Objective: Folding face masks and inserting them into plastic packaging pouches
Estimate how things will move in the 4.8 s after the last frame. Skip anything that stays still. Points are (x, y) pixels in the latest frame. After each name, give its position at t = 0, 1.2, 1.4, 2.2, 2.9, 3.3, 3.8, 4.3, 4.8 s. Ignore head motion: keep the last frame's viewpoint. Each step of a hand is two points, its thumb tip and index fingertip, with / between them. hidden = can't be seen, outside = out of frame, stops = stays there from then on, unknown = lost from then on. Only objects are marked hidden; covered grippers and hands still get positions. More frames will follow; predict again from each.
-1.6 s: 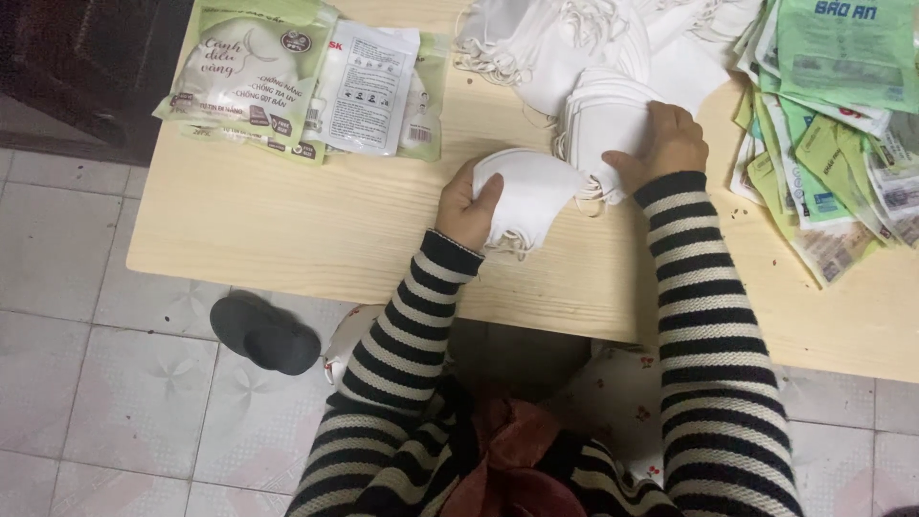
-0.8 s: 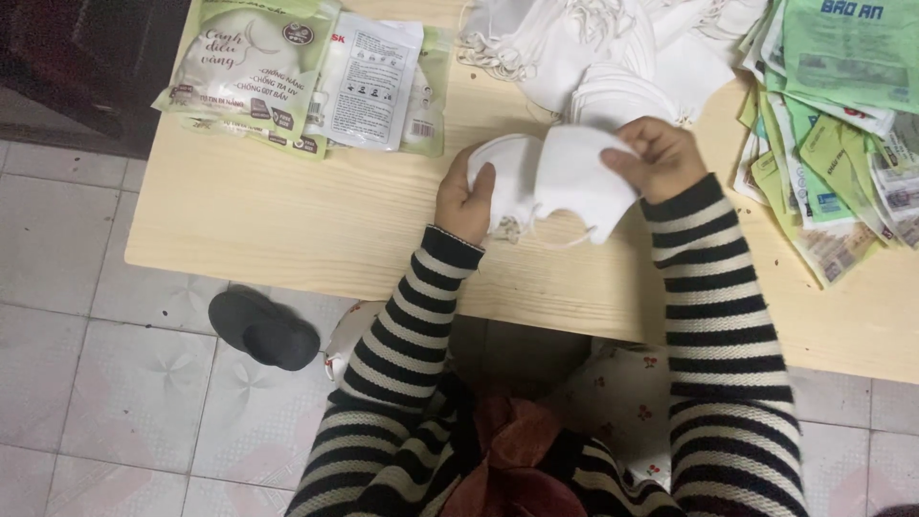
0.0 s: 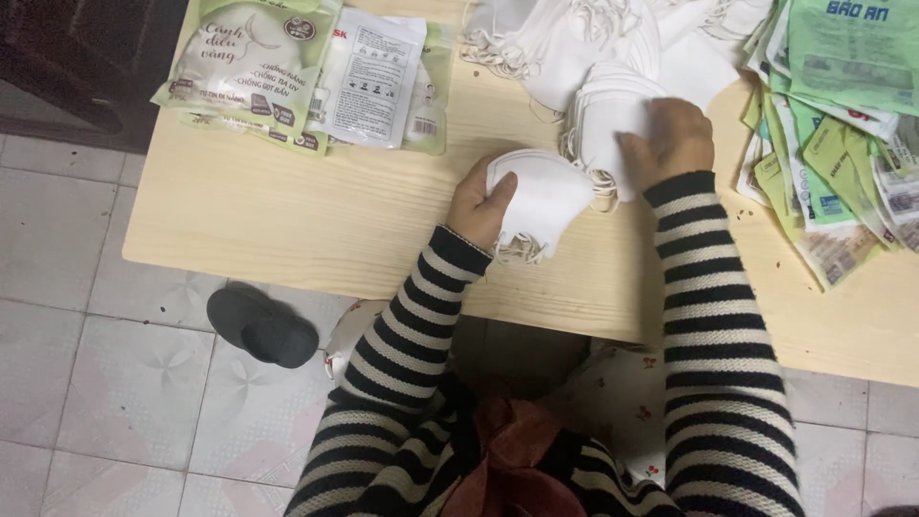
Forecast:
stack of white face masks: (540, 198) (512, 188) (539, 201) (541, 205) (516, 195) (530, 211) (524, 198) (546, 206) (548, 208)
white face mask: (615, 132) (568, 198) (553, 207) hidden hidden hidden hidden hidden hidden
white face mask: hidden hidden hidden (616, 134) (611, 145) (565, 189) hidden hidden hidden
white face mask: hidden hidden hidden hidden hidden hidden (611, 139) (552, 204) hidden
left hand: (512, 169)/(515, 145) (500, 167)/(507, 149) (507, 165)/(515, 147) (506, 182)/(494, 130) (504, 171)/(512, 161) (525, 160)/(548, 171) (503, 162)/(515, 167) (519, 158)/(540, 186) (525, 170)/(535, 179)
right hand: (626, 134)/(654, 102) (579, 171)/(589, 163) (560, 182)/(570, 174) (610, 158)/(659, 107) (623, 147)/(646, 136) (567, 185)/(583, 175) (625, 127)/(637, 126) (561, 191)/(572, 185) (613, 154)/(664, 103)

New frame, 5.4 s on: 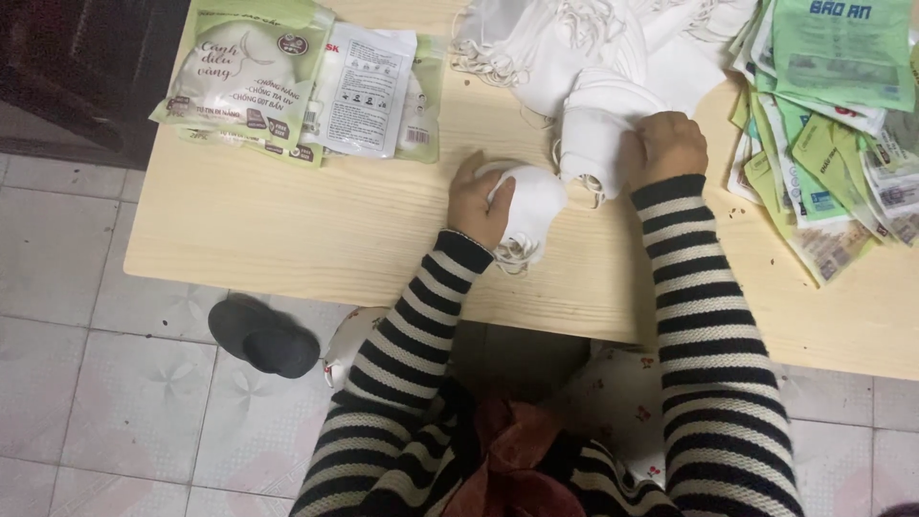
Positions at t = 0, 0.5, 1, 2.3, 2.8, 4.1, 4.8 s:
stack of white face masks: (527, 207) (512, 194) (509, 194) (525, 197) (513, 187) (502, 196) (534, 203)
white face mask: (596, 144) (620, 152) (573, 180) (536, 191) hidden hidden hidden
white face mask: hidden hidden hidden hidden (584, 161) (550, 193) hidden
left hand: (511, 178)/(505, 169) (481, 164)/(495, 160) (484, 154)/(498, 144) (491, 152)/(504, 143) (478, 160)/(477, 145) (489, 162)/(495, 145) (505, 175)/(507, 152)
right hand: (634, 132)/(641, 129) (650, 126)/(669, 118) (592, 149)/(604, 136) (566, 162)/(570, 158) (584, 163)/(606, 128) (570, 159)/(571, 154) (607, 144)/(641, 99)

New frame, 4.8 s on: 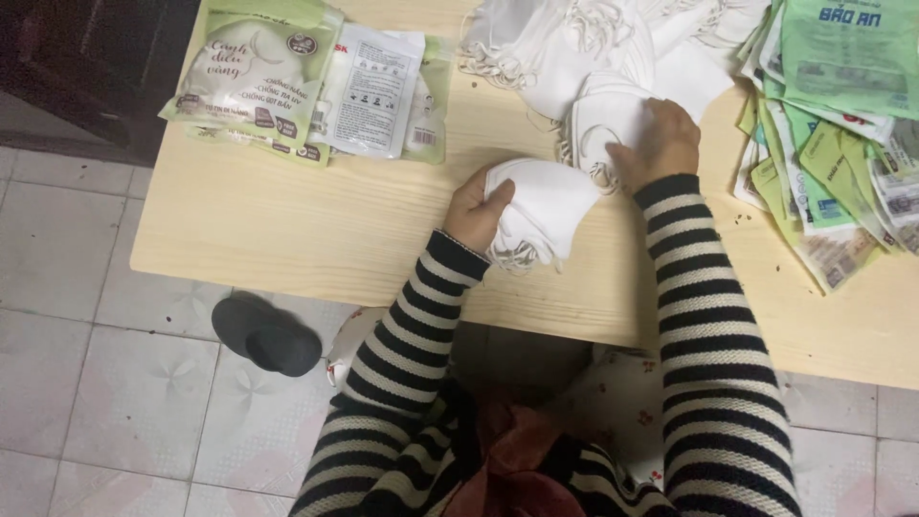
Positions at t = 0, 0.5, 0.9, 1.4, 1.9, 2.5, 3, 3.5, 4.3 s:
stack of white face masks: (540, 207) (531, 206) (517, 204) (532, 205) (538, 206) (514, 207) (534, 205) (542, 210) (524, 217)
white face mask: (609, 129) (602, 140) (594, 153) (541, 198) hidden hidden hidden hidden hidden
white face mask: hidden hidden hidden hidden (608, 137) (582, 172) (542, 197) hidden hidden
white face mask: hidden hidden hidden hidden hidden hidden hidden (619, 122) (585, 184)
left hand: (511, 179)/(514, 156) (506, 177)/(508, 158) (497, 172)/(497, 154) (506, 177)/(503, 153) (506, 180)/(505, 157) (497, 173)/(498, 155) (502, 176)/(497, 155) (506, 185)/(491, 144) (499, 163)/(515, 168)
right hand: (613, 148)/(649, 104) (646, 128)/(650, 127) (631, 128)/(638, 122) (564, 165)/(571, 159) (614, 150)/(655, 108) (606, 148)/(609, 144) (579, 142)/(581, 139) (608, 149)/(668, 93) (599, 163)/(610, 155)

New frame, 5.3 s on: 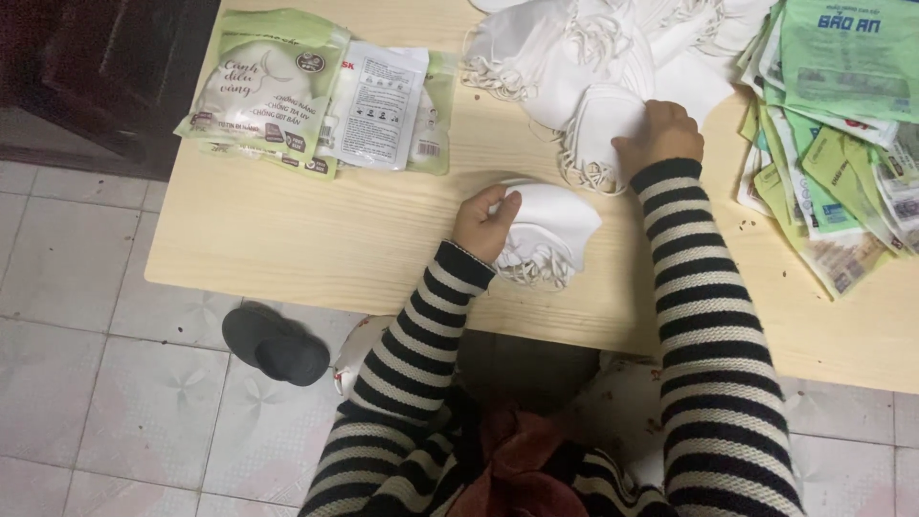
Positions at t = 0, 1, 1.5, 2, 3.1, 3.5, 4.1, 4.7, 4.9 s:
stack of white face masks: (546, 228) (542, 224) (537, 224) (532, 228) (528, 220) (539, 223) (455, 163) (475, 177) (504, 190)
thick stack of white face masks: hidden hidden hidden hidden hidden hidden (504, 240) (572, 159) (589, 140)
white face mask: (606, 129) (606, 129) (632, 138) (561, 207) hidden hidden hidden hidden hidden
white face mask: hidden hidden hidden hidden (577, 201) (545, 220) hidden hidden hidden
left hand: (517, 190)/(521, 190) (511, 192)/(517, 197) (508, 190)/(513, 193) (506, 179)/(517, 180) (508, 186)/(513, 175) (517, 193)/(522, 187) (416, 155)/(424, 132) (435, 158)/(440, 136) (461, 173)/(468, 156)
right hand: (618, 141)/(649, 110) (650, 114)/(649, 102) (681, 107)/(690, 102) (577, 172)/(580, 163) (597, 163)/(599, 153) (551, 184)/(551, 178) (494, 246)/(507, 168) (578, 181)/(609, 126) (595, 157)/(647, 97)

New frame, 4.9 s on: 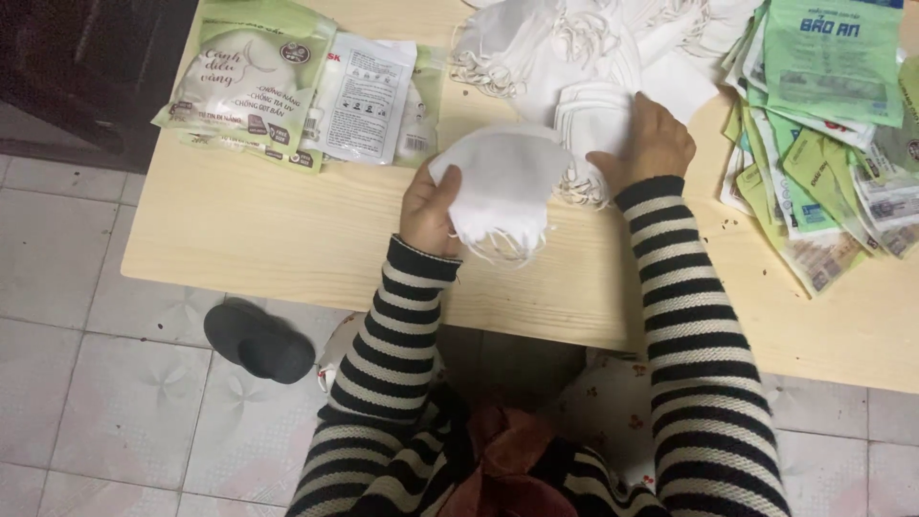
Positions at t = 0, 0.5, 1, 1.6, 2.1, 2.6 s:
stack of white face masks: (500, 187) (508, 193) (513, 196) (498, 185) (502, 192) (518, 205)
white face mask: hidden hidden hidden (597, 148) (539, 201) (523, 214)
left hand: (457, 169)/(464, 152) (471, 171)/(476, 155) (480, 174)/(488, 158) (470, 173)/(477, 157) (475, 173)/(486, 155) (494, 181)/(499, 163)
right hand: (590, 155)/(643, 96) (596, 158)/(631, 105) (595, 156)/(627, 114) (627, 127)/(627, 122) (548, 165)/(555, 154) (565, 145)/(566, 137)

